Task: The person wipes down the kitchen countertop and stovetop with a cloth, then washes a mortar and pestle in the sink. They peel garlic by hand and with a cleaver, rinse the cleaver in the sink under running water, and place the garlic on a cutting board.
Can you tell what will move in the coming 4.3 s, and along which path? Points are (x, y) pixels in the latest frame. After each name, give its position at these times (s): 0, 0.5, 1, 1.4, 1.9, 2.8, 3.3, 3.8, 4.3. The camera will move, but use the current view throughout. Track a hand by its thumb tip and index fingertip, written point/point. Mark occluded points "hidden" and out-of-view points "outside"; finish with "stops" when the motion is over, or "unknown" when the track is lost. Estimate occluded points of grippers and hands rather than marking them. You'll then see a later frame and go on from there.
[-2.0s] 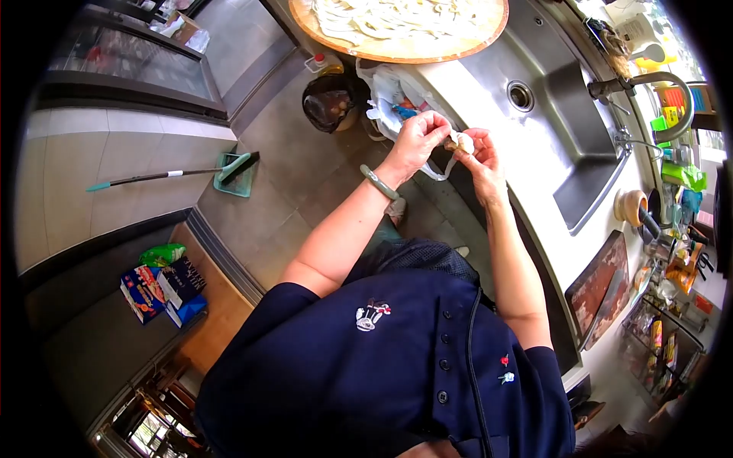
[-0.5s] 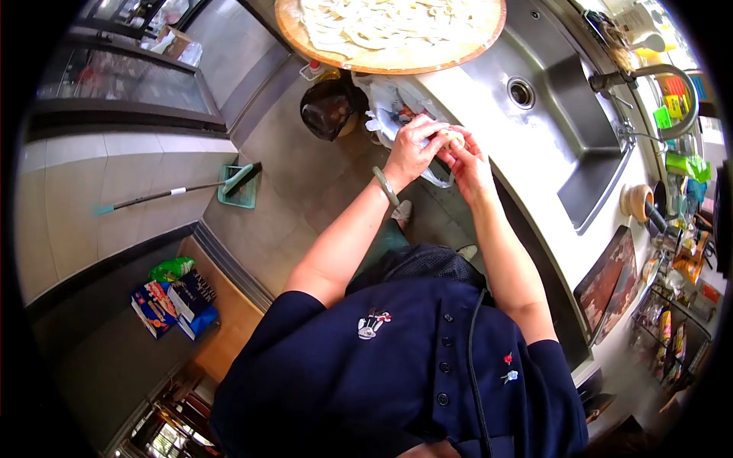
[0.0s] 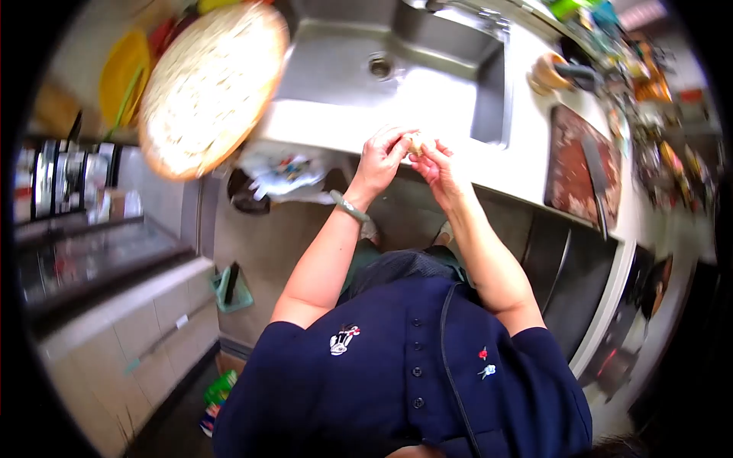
white garlic cloves: (415, 145) (584, 184) (587, 175) stops
steel cleaver with dark handle: (596, 174) (596, 174) (596, 174) (595, 171) (595, 171) (430, 69) (428, 62) (417, 70) (438, 74)
left hand: (413, 146)/(416, 136) (599, 193)/(595, 186) (598, 171)/(594, 176) (591, 173)/(587, 163) (592, 167)/(588, 146) (443, 61)/(446, 69) (437, 61)/(440, 64) (427, 73)/(426, 76) (467, 76)/(455, 62)
right hand: (426, 142)/(420, 138) (597, 186)/(588, 189) (595, 182)/(592, 179) (605, 197)/(612, 193) (607, 206)/(614, 204) (479, 20)/(485, 1) (428, 53)/(422, 44) (435, 58)/(440, 55) (449, 76)/(442, 78)

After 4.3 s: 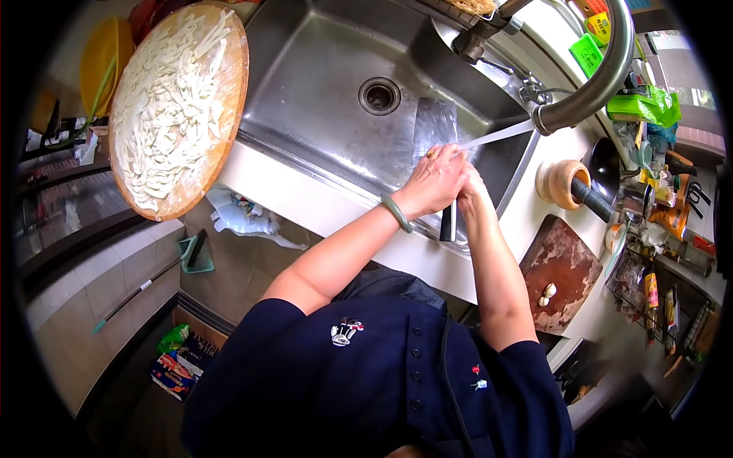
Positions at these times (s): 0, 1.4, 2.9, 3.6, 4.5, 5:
white garlic cloves: (547, 293) (547, 293) (547, 293) (551, 291) (382, 214) (440, 235)
steel cleaver with dark handle: (438, 142) (377, 138) (594, 307) (559, 306) (517, 242) (570, 318)
left hand: (461, 181)/(457, 152) (394, 147)/(394, 152) (548, 328)/(572, 314) (552, 302)/(558, 299) (397, 223)/(393, 213) (455, 245)/(453, 235)
right hand: (446, 157)/(437, 156) (445, 149)/(445, 146) (578, 352)/(582, 346) (555, 337)/(546, 341) (517, 302)/(507, 301) (561, 339)/(550, 341)

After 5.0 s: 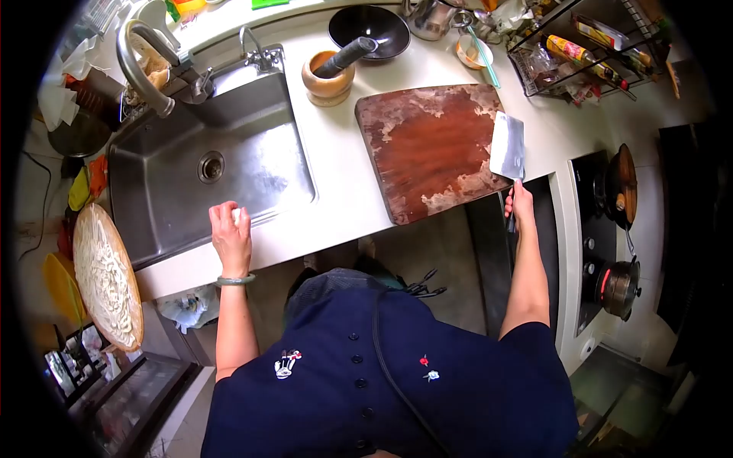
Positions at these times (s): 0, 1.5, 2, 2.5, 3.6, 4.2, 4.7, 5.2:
white garlic cloves: (237, 214) (210, 237) hidden hidden hidden hidden (162, 213) (293, 173)
steel cleaver with dark handle: (508, 155) (282, 169) (194, 122) (196, 116) (219, 167) (191, 115) (205, 187) (437, 155)
thin metal faucet lever: (227, 69) (227, 69) (227, 69) (219, 78) (193, 96) (205, 85) (229, 70) (229, 70)
left hand: (242, 210)/(236, 206) (209, 234)/(205, 231) (213, 223)/(218, 226) (198, 212)/(205, 214) (211, 212)/(217, 214) (203, 217)/(209, 218) (166, 202)/(167, 205) (355, 155)/(351, 152)
right hand: (518, 179)/(510, 193) (317, 189)/(328, 209) (219, 120)/(224, 95) (218, 110)/(221, 89) (247, 140)/(235, 141) (211, 92)/(209, 90) (242, 193)/(245, 184) (459, 210)/(462, 205)

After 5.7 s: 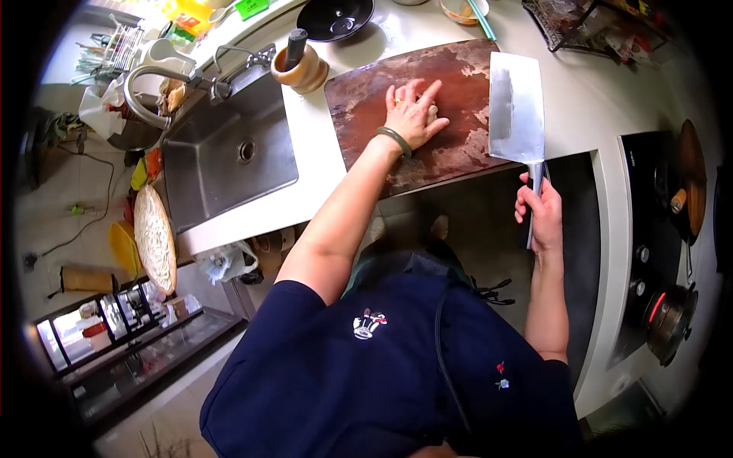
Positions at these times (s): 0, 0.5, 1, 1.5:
steel cleaver with dark handle: (518, 119) (465, 98) (446, 90) (469, 95)
left hand: (442, 117)/(434, 86) (327, 154)/(323, 145) (302, 194)/(305, 190) (291, 204)/(293, 201)
right hand: (524, 186)/(521, 177) (486, 172)/(470, 192) (467, 162)/(455, 189) (492, 167)/(476, 195)

